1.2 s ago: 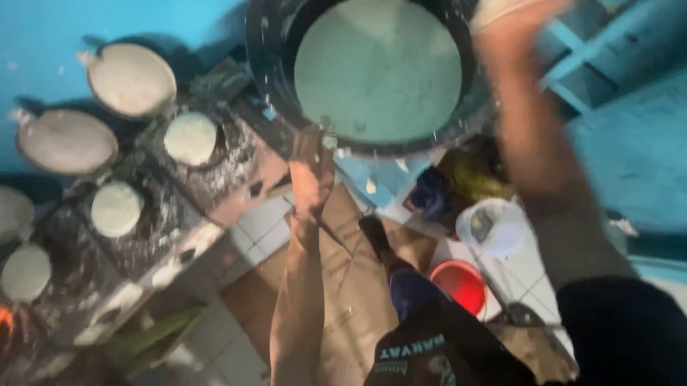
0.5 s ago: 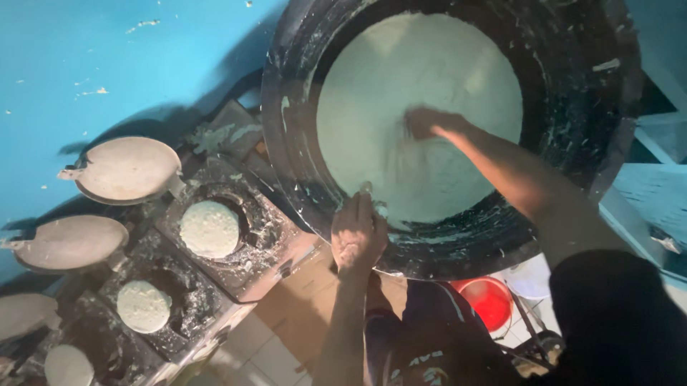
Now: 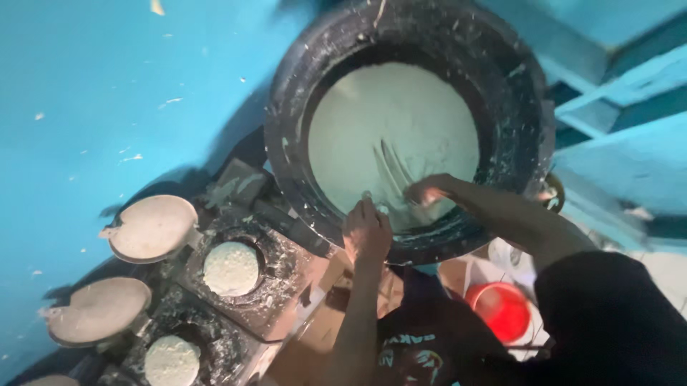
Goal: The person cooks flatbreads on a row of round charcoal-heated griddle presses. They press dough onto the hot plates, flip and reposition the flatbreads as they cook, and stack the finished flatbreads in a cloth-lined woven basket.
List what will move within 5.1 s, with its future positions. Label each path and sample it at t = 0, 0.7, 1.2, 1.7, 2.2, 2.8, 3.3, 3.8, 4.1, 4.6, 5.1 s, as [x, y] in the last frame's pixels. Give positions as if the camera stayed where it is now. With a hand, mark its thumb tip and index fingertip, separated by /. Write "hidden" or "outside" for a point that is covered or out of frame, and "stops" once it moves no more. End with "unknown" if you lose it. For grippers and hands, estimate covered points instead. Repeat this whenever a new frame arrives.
lump of wet white dough: [406, 191] [523, 45] [440, 162] [426, 173] [407, 186] [335, 319] [235, 261] [239, 252] [243, 246] [225, 255] [226, 272]
thin round flatbread: [231, 269] [231, 269] [231, 269] [233, 272] [232, 272] [250, 286] [173, 363] [171, 364] [172, 362] [168, 363] [174, 358]
left hand: [377, 211]/[367, 193] [382, 217]/[379, 201] [259, 248]/[220, 246] [244, 275]/[218, 269] [213, 270]/[201, 265] [259, 286]/[253, 270] [161, 371]/[143, 359] [173, 362]/[147, 360] [213, 348]/[186, 352] [201, 351]/[187, 353] [209, 332]/[182, 349]
right hand: [416, 207]/[403, 201] [537, 81]/[529, 72] [451, 145]/[438, 147] [438, 148]/[422, 158] [427, 160]/[401, 163] [348, 296]/[319, 306] [233, 269]/[224, 258] [238, 276]/[232, 260] [241, 264]/[235, 248] [227, 280]/[218, 263] [218, 291]/[206, 273]

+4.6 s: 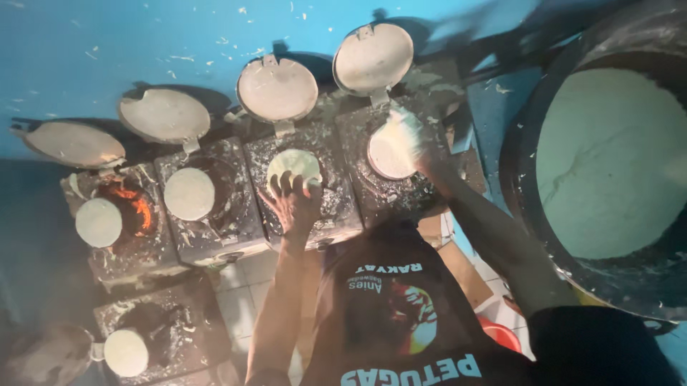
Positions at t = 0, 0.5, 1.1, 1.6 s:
lump of wet white dough: [406, 131] [394, 145] [459, 148] [392, 170]
thin round flatbread: [294, 174] [293, 173] [293, 177] [235, 158]
left hand: [315, 187]/[301, 178] [325, 177]/[294, 171] [321, 201]/[298, 181] [227, 169]/[220, 154]
right hand: [388, 152]/[391, 132] [376, 154]/[378, 131] [465, 133]/[457, 125] [393, 165]/[383, 159]

